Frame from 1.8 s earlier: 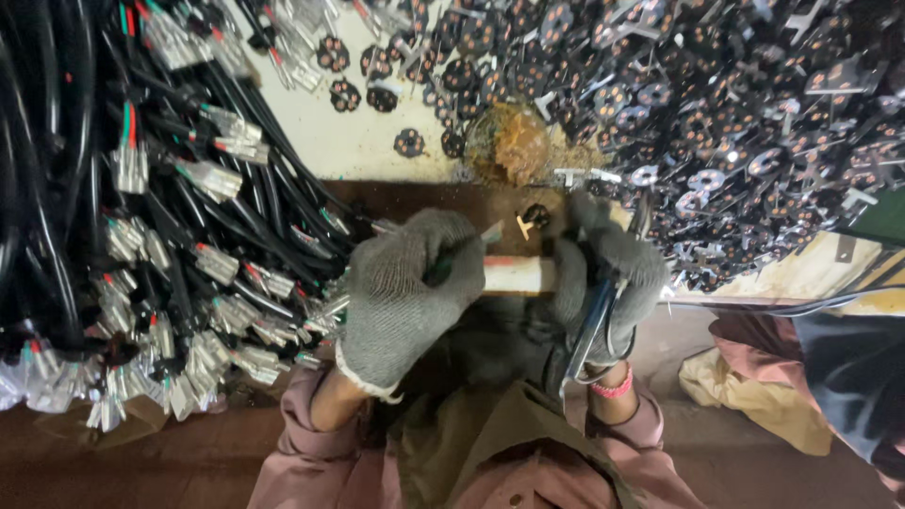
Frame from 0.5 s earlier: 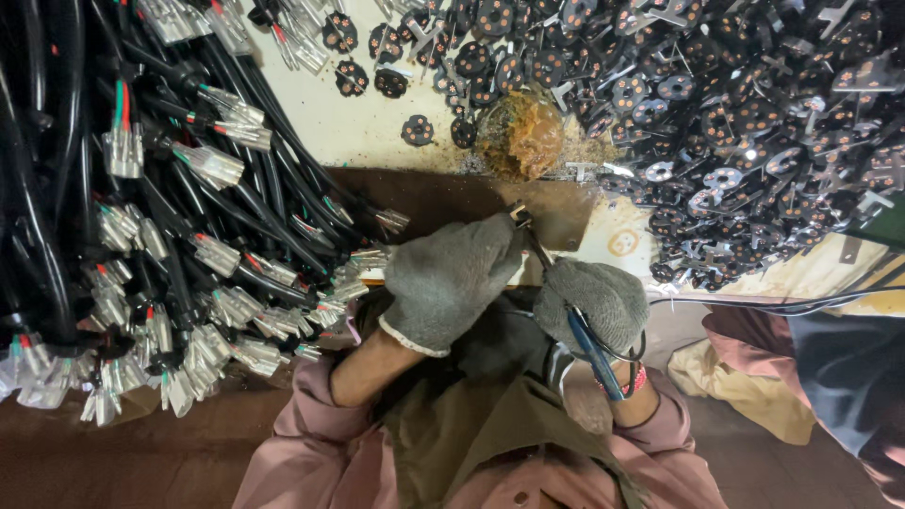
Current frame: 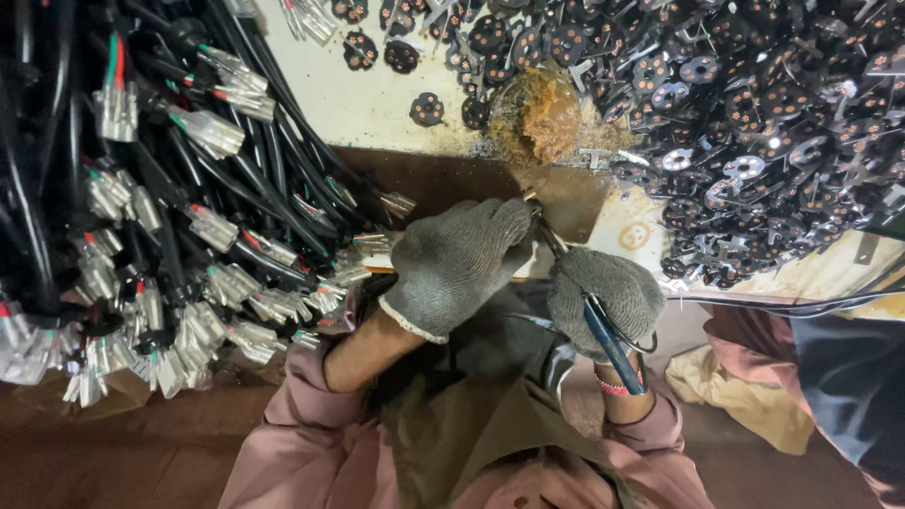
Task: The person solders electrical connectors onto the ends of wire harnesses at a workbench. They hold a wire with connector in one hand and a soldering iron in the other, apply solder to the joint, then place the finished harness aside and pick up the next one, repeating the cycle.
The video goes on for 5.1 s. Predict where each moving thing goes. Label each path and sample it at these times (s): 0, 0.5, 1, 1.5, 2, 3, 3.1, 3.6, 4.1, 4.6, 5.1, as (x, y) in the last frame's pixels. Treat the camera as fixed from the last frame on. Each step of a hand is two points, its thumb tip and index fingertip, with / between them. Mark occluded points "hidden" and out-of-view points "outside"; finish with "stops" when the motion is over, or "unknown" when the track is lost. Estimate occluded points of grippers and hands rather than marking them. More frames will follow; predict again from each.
blue-handled soldering iron: (590, 308) (592, 306) (595, 311) (592, 305) (592, 319) (595, 293) (638, 293) (674, 357) (587, 281) (636, 279) (587, 289)
black round connector with metal T-tab: (532, 202) (534, 199) (532, 209) (529, 204) (532, 217) (535, 193) (535, 198) (523, 222) (515, 226) (508, 230) (515, 208)
black harness with red and green wires: hidden hidden hidden hidden hidden hidden (532, 219) (520, 244) (503, 245) (485, 245) (484, 247)
left hand: (528, 246)/(517, 227) (526, 237)/(517, 226) (532, 252)/(517, 231) (532, 254)/(518, 227) (526, 256)/(521, 233) (528, 228)/(526, 209) (522, 224)/(523, 207) (519, 245)/(511, 239) (527, 256)/(509, 248) (510, 245)/(501, 234) (502, 254)/(499, 224)
right hand: (556, 294)/(569, 279) (558, 287)/(575, 273) (547, 290)/(566, 272) (558, 283)/(575, 262) (562, 297)/(576, 277) (573, 256)/(585, 242) (588, 248)/(603, 235) (593, 277)/(607, 264) (555, 260)/(562, 246) (564, 238)/(571, 217) (581, 258)/(574, 233)

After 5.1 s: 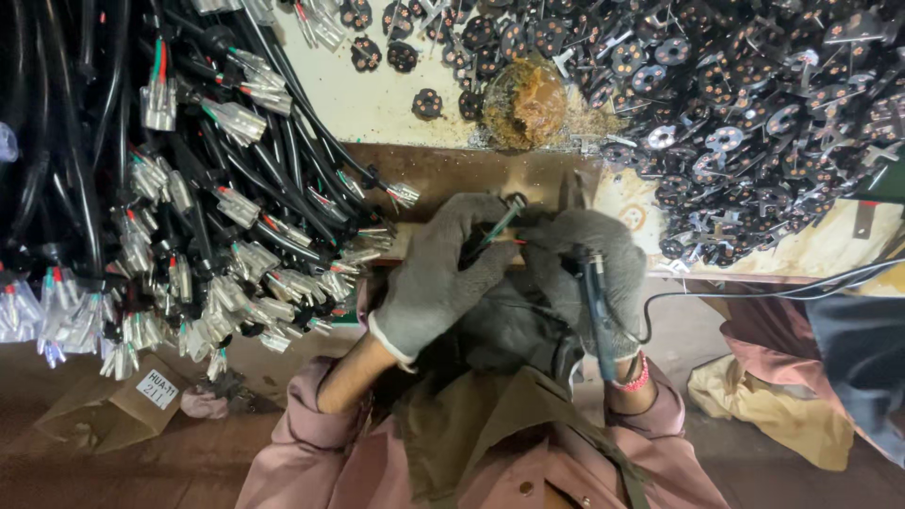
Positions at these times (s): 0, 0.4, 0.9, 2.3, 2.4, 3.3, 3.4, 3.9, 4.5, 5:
blue-handled soldering iron: (591, 283) (610, 274) (604, 261) (577, 274) (579, 275) (584, 271) (584, 269) (586, 269) (589, 305) (585, 321)
black round connector with metal T-tab: (515, 204) (502, 196) (490, 185) (526, 203) (530, 204) (533, 207) (530, 205) (531, 208) (530, 209) (526, 221)
black harness with red and green wires: (486, 240) (501, 239) (491, 231) (519, 249) (522, 234) (520, 223) (519, 222) (519, 219) (518, 223) hidden
left hand: (504, 246)/(500, 218) (506, 244)/(505, 230) (505, 238)/(502, 223) (521, 249)/(516, 240) (513, 242)/(509, 230) (523, 232)/(517, 215) (521, 228)/(515, 212) (521, 223)/(512, 209) (522, 226)/(514, 216) (528, 264)/(520, 224)
right hand: (583, 252)/(574, 229) (565, 257)/(565, 235) (543, 233)/(549, 216) (547, 232)/(564, 199) (551, 226)/(567, 196) (540, 242)/(551, 205) (541, 242)/(545, 201) (542, 236)/(544, 195) (559, 291)/(567, 261) (556, 306)/(563, 286)

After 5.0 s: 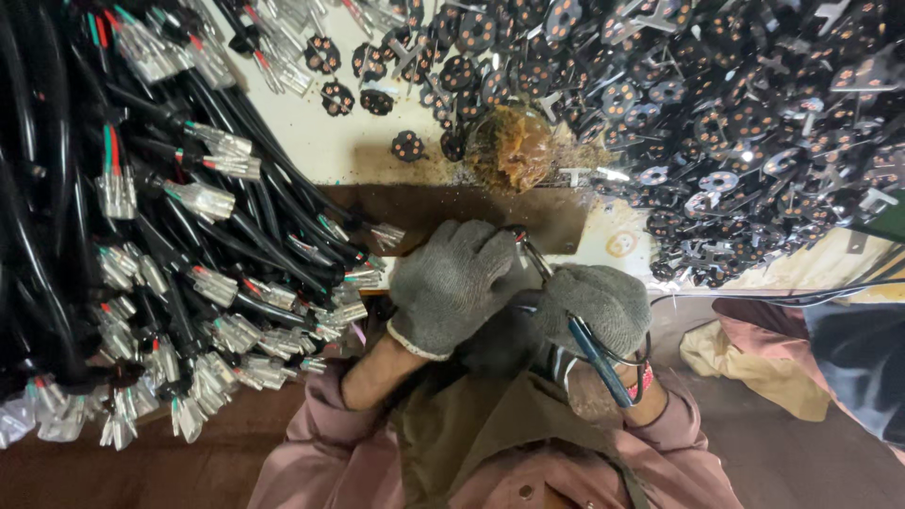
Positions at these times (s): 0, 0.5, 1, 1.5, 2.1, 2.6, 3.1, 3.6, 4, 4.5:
blue-handled soldering iron: (577, 325) (589, 311) (583, 311) (572, 318) (580, 318) (585, 313) (615, 325) (604, 275) (586, 255) (590, 274)
black round connector with metal T-tab: (516, 236) (521, 228) (521, 225) (525, 229) (521, 230) (525, 227) (491, 226) (497, 226) stops
left hand: (519, 278)/(510, 241) (517, 256)/(510, 238) (518, 256)/(509, 239) (522, 257)/(510, 245) (519, 257)/(508, 242) (519, 259)/(509, 238) (487, 239)/(485, 233) (490, 239)/(485, 236) (489, 230)/(480, 229) (487, 231)/(476, 230)
right hand: (548, 309)/(555, 291) (551, 294)/(559, 281) (547, 287)/(557, 279) (538, 292)/(549, 278) (546, 298)/(558, 278) (546, 296)/(561, 276) (570, 275)/(590, 257) (576, 213)/(580, 211) (542, 207)/(593, 193) (548, 227)/(595, 208)

